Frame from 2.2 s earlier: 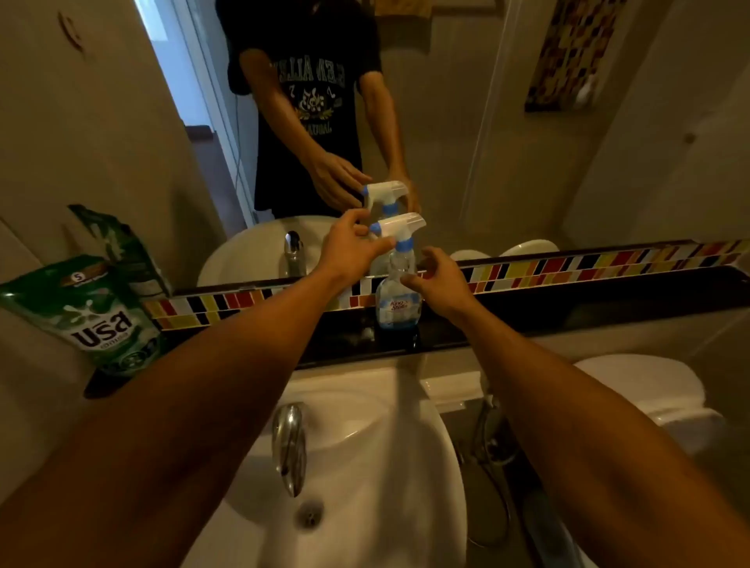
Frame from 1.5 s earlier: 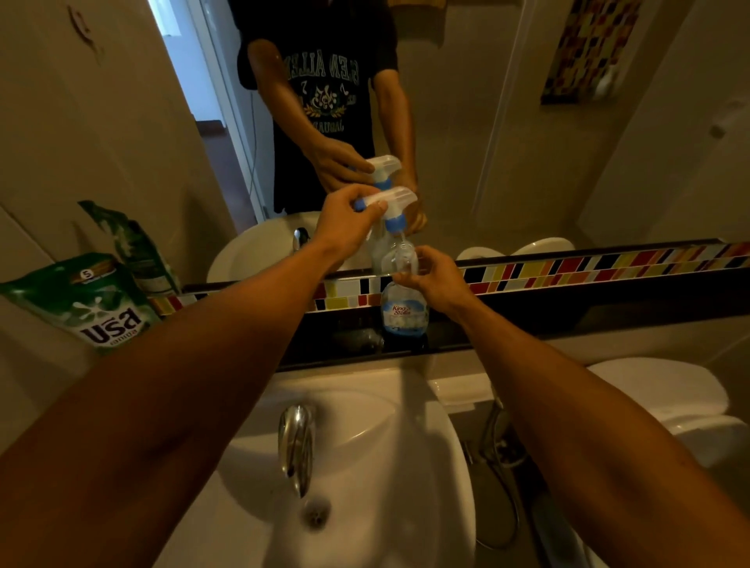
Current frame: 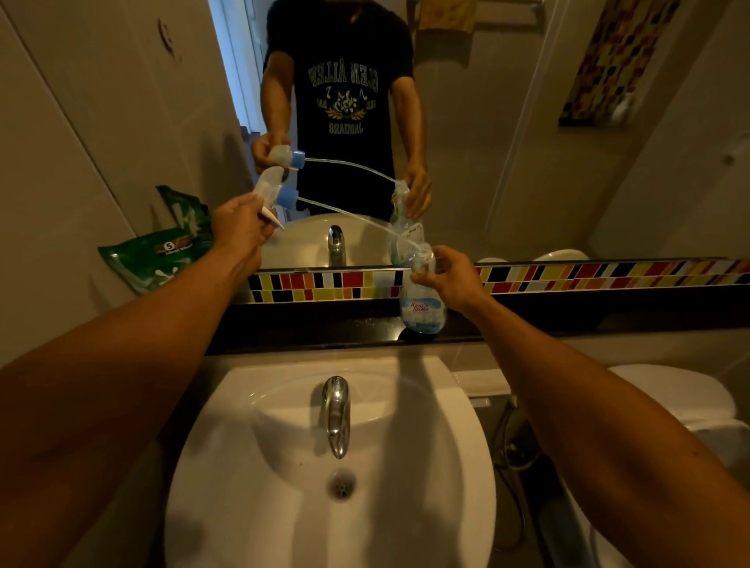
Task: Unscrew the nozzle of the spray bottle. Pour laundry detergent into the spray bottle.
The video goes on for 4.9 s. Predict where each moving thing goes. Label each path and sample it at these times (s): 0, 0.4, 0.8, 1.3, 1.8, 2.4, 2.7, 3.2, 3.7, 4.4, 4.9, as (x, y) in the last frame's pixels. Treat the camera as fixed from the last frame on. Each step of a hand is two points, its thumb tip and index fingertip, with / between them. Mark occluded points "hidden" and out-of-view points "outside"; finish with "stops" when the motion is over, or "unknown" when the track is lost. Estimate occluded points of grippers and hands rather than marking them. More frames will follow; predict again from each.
clear spray bottle with blue label: (423, 293) (402, 295) (361, 288) (352, 288) stops
white and blue spray nozzle with tube: (273, 191) (271, 240) (283, 277) (295, 314) (291, 320) (291, 320) (291, 320) (291, 320) (291, 320) hidden hidden
green laundry detergent pouch: (158, 263) (158, 263) (158, 263) (158, 263) (158, 263) (158, 263) (158, 263) (175, 279) (218, 247) (280, 264) (291, 265)
left hand: (260, 200)/(267, 198) (262, 251)/(267, 248) unknown
right hand: (414, 276)/(419, 254) (400, 275)/(404, 254) (357, 269)/(360, 252) (355, 278)/(355, 252) (340, 289)/(344, 282) (252, 277)/(252, 260) (224, 277)/(222, 263) (212, 272)/(204, 278) (262, 245)/(257, 252) (284, 279)/(338, 243) (280, 285)/(341, 248)

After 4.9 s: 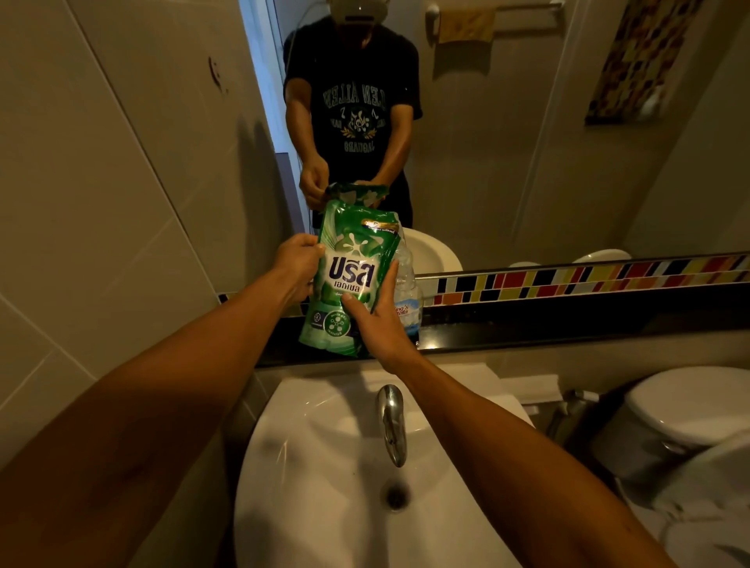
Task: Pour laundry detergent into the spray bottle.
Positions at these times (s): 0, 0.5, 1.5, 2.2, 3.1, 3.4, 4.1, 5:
green laundry detergent pouch: (349, 276) (346, 276) (341, 274) (342, 271) (340, 268) stops
left hand: (320, 249)/(326, 245) (321, 245)/(324, 227) (322, 237)/(326, 218) (324, 235)/(330, 217) (323, 230)/(329, 212) (322, 228)/(331, 211) (322, 226)/(329, 207) (321, 224)/(329, 204)
right hand: (340, 296)/(394, 258) (337, 291)/(394, 260) (338, 284)/(391, 260) (341, 281)/(393, 261) (338, 278)/(389, 260) (337, 278)/(388, 260) stops

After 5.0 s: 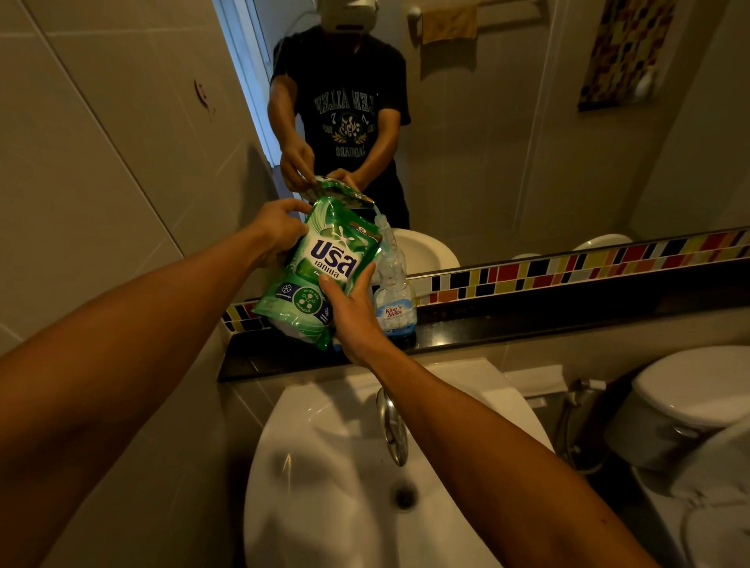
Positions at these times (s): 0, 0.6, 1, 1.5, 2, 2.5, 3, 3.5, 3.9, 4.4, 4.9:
green laundry detergent pouch: (323, 269) (320, 268) (320, 267) (322, 266) (323, 266) (323, 266) (324, 270) (340, 287) (331, 286) (251, 302) (220, 305)
left hand: (306, 232)/(313, 212) (304, 231)/(311, 211) (304, 226)/(311, 209) (306, 228)/(313, 208) (307, 226)/(314, 208) (307, 226)/(315, 207) (308, 229)/(314, 211) (313, 261)/(318, 253) (308, 277)/(312, 271) (232, 306)/(234, 300) (203, 318)/(196, 313)
right hand: (321, 279)/(372, 260) (316, 278)/(371, 262) (317, 277)/(370, 260) (318, 276)/(372, 260) (319, 276)/(372, 260) (319, 276)/(372, 260) (322, 280)/(372, 262) (335, 302)/(386, 272) (354, 292)/(363, 271) (301, 292)/(292, 293) (266, 293)/(266, 294)

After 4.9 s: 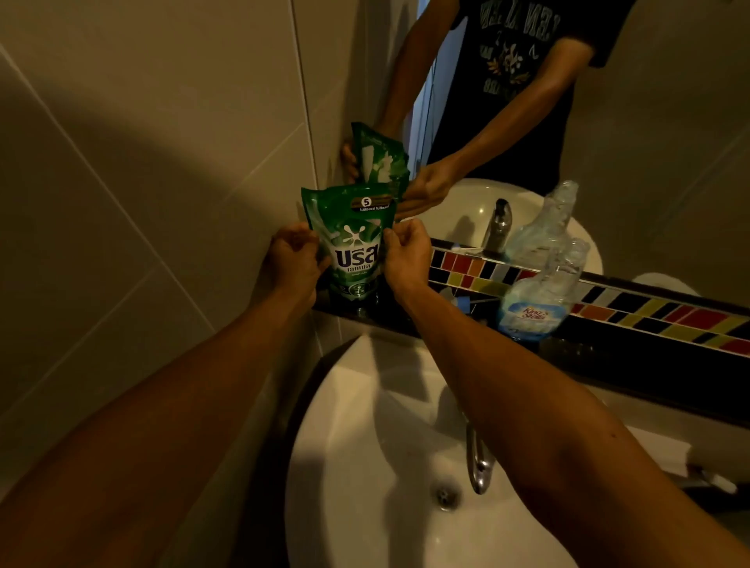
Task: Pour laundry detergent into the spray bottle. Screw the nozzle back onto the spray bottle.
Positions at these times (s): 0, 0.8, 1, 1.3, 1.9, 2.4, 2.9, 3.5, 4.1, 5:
clear spray bottle with blue label: (543, 297) (543, 297) (543, 297) (543, 297) (545, 302) (573, 331) (612, 364) (649, 387) (620, 359) (590, 345)
white and blue spray nozzle with tube: (461, 305) (461, 305) (461, 305) (456, 305) (451, 301) (451, 254) (506, 153) (566, 56) (636, 129) (626, 197)
left hand: (315, 237)/(310, 230) (448, 314)/(434, 284) (463, 312)/(444, 282) (465, 310)/(441, 287) (460, 314)/(443, 297) (464, 265)/(452, 233) (520, 175)/(497, 136) (581, 85)/(560, 28) (635, 160)/(653, 93) (624, 233)/(641, 170)
right hand: (391, 233)/(391, 235) (533, 327)/(542, 314) (562, 328)/(582, 311) (552, 309)/(591, 276) (528, 313)/(556, 285) (560, 335)/(585, 305) (594, 362)/(626, 321) (619, 378)/(658, 342) (595, 360)/(624, 309) (566, 338)/(600, 294)

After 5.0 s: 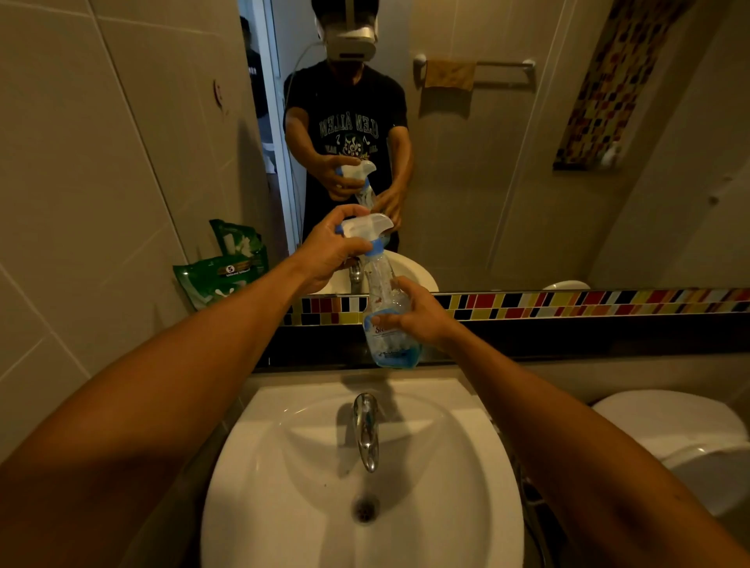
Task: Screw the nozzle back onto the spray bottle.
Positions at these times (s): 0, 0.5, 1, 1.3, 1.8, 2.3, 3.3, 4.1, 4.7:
clear spray bottle with blue label: (388, 319) (388, 317) (388, 316) (386, 314) (385, 315) (385, 315) (383, 317) (383, 325) (404, 320)
white and blue spray nozzle with tube: (367, 230) (368, 226) (373, 223) (370, 221) (369, 222) (367, 223) (365, 225) (371, 230) (399, 247)
left hand: (374, 248)/(371, 215) (377, 241)/(370, 210) (378, 239)/(373, 207) (382, 237)/(371, 206) (382, 238)/(368, 207) (381, 238)/(367, 209) (380, 239)/(362, 211) (385, 246)/(376, 213) (379, 294)/(367, 258)
right hand: (373, 318)/(381, 286) (375, 317)/(381, 288) (376, 316)/(380, 285) (373, 314)/(378, 282) (372, 314)/(376, 283) (371, 315)/(376, 285) (370, 316)/(375, 285) (379, 327)/(371, 302) (397, 324)/(401, 292)

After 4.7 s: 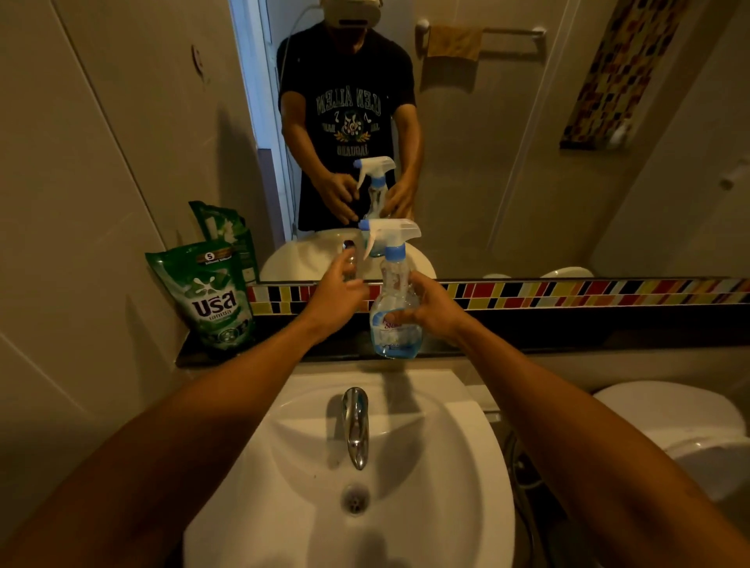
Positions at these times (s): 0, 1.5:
clear spray bottle with blue label: (396, 314) (417, 301)
white and blue spray nozzle with tube: (391, 234) (420, 247)
left hand: (369, 286)/(356, 246) (406, 308)/(397, 293)
right hand: (388, 318)/(394, 283) (426, 315)/(434, 281)

